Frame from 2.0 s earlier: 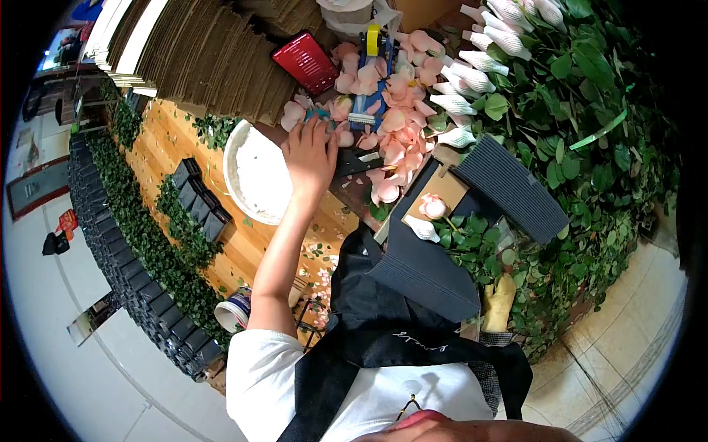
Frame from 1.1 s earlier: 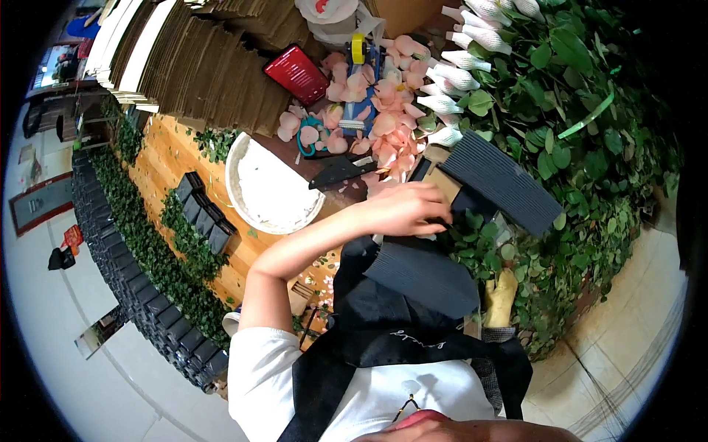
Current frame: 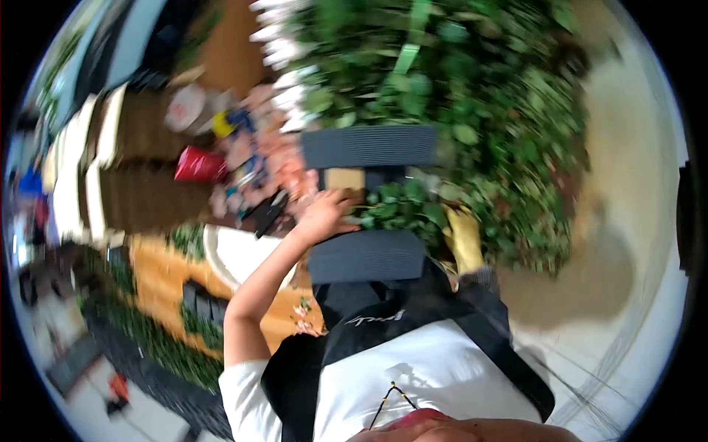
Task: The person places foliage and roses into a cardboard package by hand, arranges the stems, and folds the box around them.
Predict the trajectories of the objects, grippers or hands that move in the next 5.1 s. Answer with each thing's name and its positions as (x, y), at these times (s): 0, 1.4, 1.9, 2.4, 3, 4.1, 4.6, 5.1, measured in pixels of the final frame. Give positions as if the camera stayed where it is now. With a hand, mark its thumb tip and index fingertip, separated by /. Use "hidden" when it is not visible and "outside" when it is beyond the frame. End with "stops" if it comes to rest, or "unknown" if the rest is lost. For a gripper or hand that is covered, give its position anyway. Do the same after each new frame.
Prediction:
pink rose with leafy stem: hidden hidden (364, 29) (361, 3) outside (384, 191) (381, 197) hidden
left hand: (356, 229)/(358, 200) (358, 230)/(358, 205) (357, 229)/(356, 206) (356, 229)/(356, 204) (355, 228)/(355, 203) (354, 224)/(351, 200) (351, 213)/(353, 190) (352, 214)/(351, 187)
right hand: (446, 220)/(448, 203) (449, 39)/(443, 16) (454, 56)/(449, 47) (440, 31)/(438, 29) outside (469, 220)/(462, 204) (463, 217)/(464, 192) (441, 59)/(441, 40)

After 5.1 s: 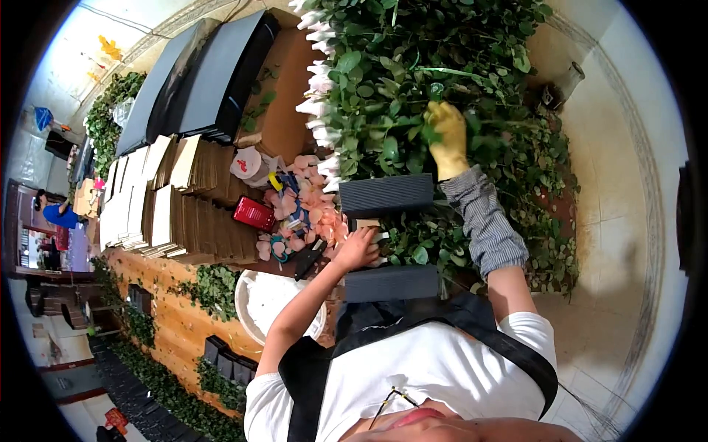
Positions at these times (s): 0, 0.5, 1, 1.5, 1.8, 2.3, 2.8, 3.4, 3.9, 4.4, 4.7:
pink rose with leafy stem: (382, 127) (404, 233) (391, 232) (374, 225) (378, 222) hidden hidden hidden hidden hidden hidden
large pink rose with leafy stem: hidden hidden hidden hidden hidden hidden (377, 90) (387, 53) (355, 98) (411, 162) (401, 208)
white foam net sleeve: hidden hidden hidden hidden hidden hidden hidden (338, 47) (290, 100) (367, 167) (380, 209)
left hand: (377, 253)/(375, 231) (379, 252)/(379, 233) (376, 251)/(377, 231) (375, 250)/(375, 233) (375, 249)/(375, 233) (375, 251)/(377, 231) (374, 250)/(375, 231) (375, 250)/(374, 232) (373, 251)/(375, 229) (372, 226)/(367, 199) (390, 217)/(385, 195)
right hand: (429, 124)/(427, 110) (475, 233)/(469, 218) (454, 230)/(453, 226) (382, 233)/(385, 226) (384, 223)/(385, 221) (552, 243)/(549, 214) (434, 101)/(430, 96) (451, 44)/(453, 25) (429, 96)/(422, 81) (500, 162)/(494, 158) (461, 220)/(468, 178)

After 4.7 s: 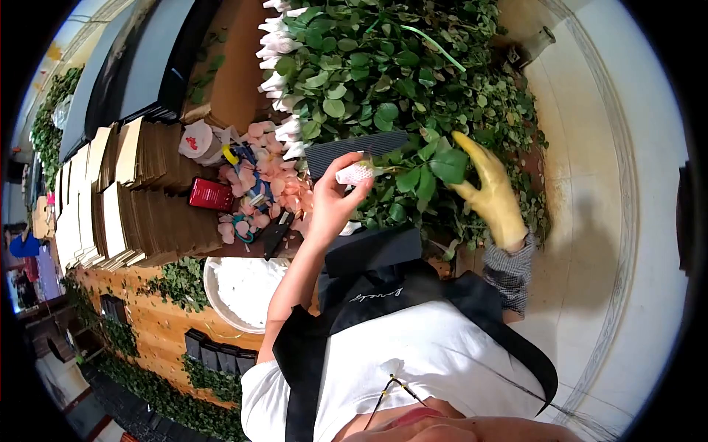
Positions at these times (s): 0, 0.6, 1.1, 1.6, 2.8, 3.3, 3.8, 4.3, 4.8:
large pink rose with leafy stem: (382, 171) (413, 199) (396, 163) (338, 187) (338, 187) (338, 187) (356, 185) (344, 185) (352, 185)
white foam net sleeve: (355, 173) (393, 206) (375, 159) (334, 187) (334, 187) (334, 187) (335, 189) (333, 189) (280, 235)
left hand: (370, 182)/(362, 158) (406, 214)/(406, 186) (337, 203)/(338, 190) (319, 218)/(318, 219) (332, 204)/(325, 206) (312, 220)/(307, 219) (327, 199)/(326, 199) (338, 191)/(329, 196) (275, 241)/(279, 241)
right hand: (450, 181)/(455, 136) (541, 152)/(527, 139) (460, 157)/(455, 153) (421, 193)/(416, 171) (358, 204)/(366, 202) (361, 202)/(363, 194) (367, 194)/(378, 194) (362, 197)/(369, 191) (363, 187)/(364, 178)

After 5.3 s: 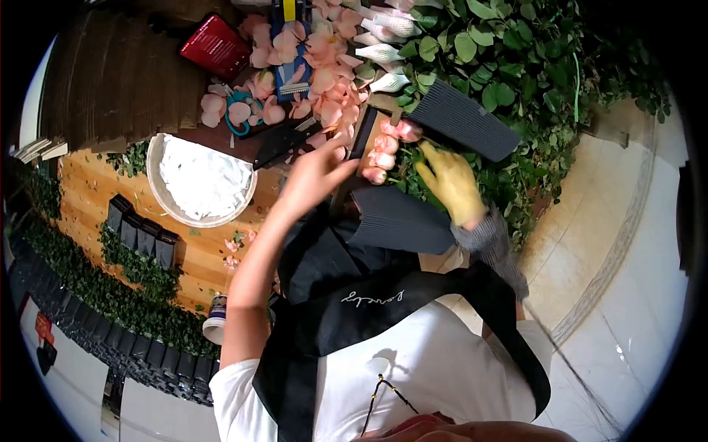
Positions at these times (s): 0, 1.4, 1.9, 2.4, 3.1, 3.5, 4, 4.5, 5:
large pink rose with leafy stem: (408, 130) (498, 229) (483, 229) (486, 228) (480, 220) (408, 131) stops
left hand: (352, 166)/(345, 146) (479, 233)/(480, 218) (469, 212)/(472, 202) (467, 218)/(475, 207) (459, 211)/(475, 202) (329, 161)/(328, 162) (371, 139)/(373, 116) (369, 144)/(378, 120) (383, 139)/(382, 131)
right hand: (421, 163)/(424, 146) (485, 229)/(483, 203) (474, 228)/(471, 211) (477, 228)/(473, 209) (477, 221)/(477, 206) (419, 147)/(425, 134) (420, 159)/(425, 147) (409, 149)/(412, 136) (408, 147)/(408, 132)

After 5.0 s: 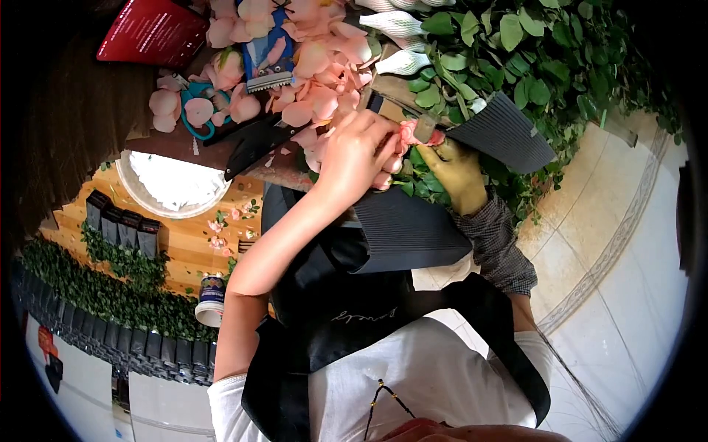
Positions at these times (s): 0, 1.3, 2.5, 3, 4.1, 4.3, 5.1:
left hand: (393, 140)/(391, 130) (350, 130)/(345, 128) (344, 163)/(351, 153) (350, 158)/(348, 160) (404, 150)/(389, 109) (400, 149)/(390, 128) (405, 146)/(388, 134)
right hand: (419, 144)/(420, 125) (420, 149)/(423, 132) (398, 169)/(414, 125) (404, 172)/(419, 131) (410, 165)/(416, 141) (416, 158)/(419, 144) (421, 147)/(419, 140)

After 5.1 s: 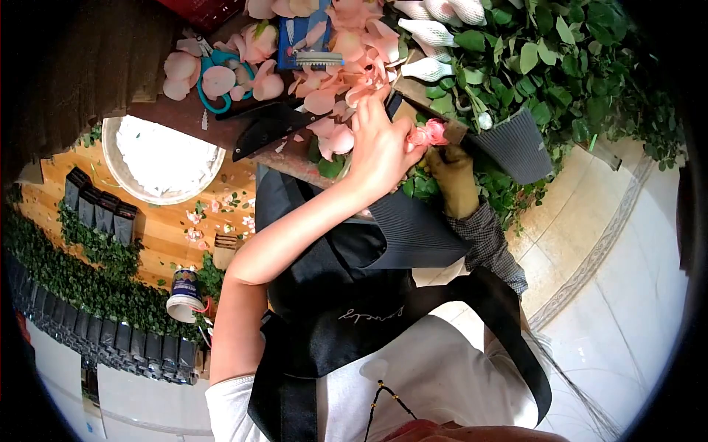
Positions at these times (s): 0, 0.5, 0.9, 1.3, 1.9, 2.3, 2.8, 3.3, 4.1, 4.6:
pink rose with leafy stem: (417, 137) (407, 140) (405, 140) (408, 141) (410, 140) (412, 138) (424, 153) (466, 188) stops
large pink rose with leafy stem: (435, 133) (435, 133) (435, 133) (435, 133) (435, 133) (435, 133) (435, 133) (482, 162) (478, 160) (476, 158)
left hand: (418, 147)/(405, 134) (406, 144)/(409, 131) (410, 143)/(409, 131) (409, 143)/(406, 132) (403, 138)/(405, 127) (400, 138)/(404, 127) (427, 167)/(424, 144) (464, 202)/(477, 173) (466, 222)/(482, 207) (457, 209)/(485, 186)
right hand: (428, 151)/(426, 144) (424, 149)/(424, 143) (420, 162)/(420, 151) (422, 166)/(420, 152) (424, 160)/(422, 153) (425, 164)/(422, 153) (432, 162)/(438, 151) (470, 199)/(468, 178) (466, 194)/(471, 176) (465, 195)/(470, 176)

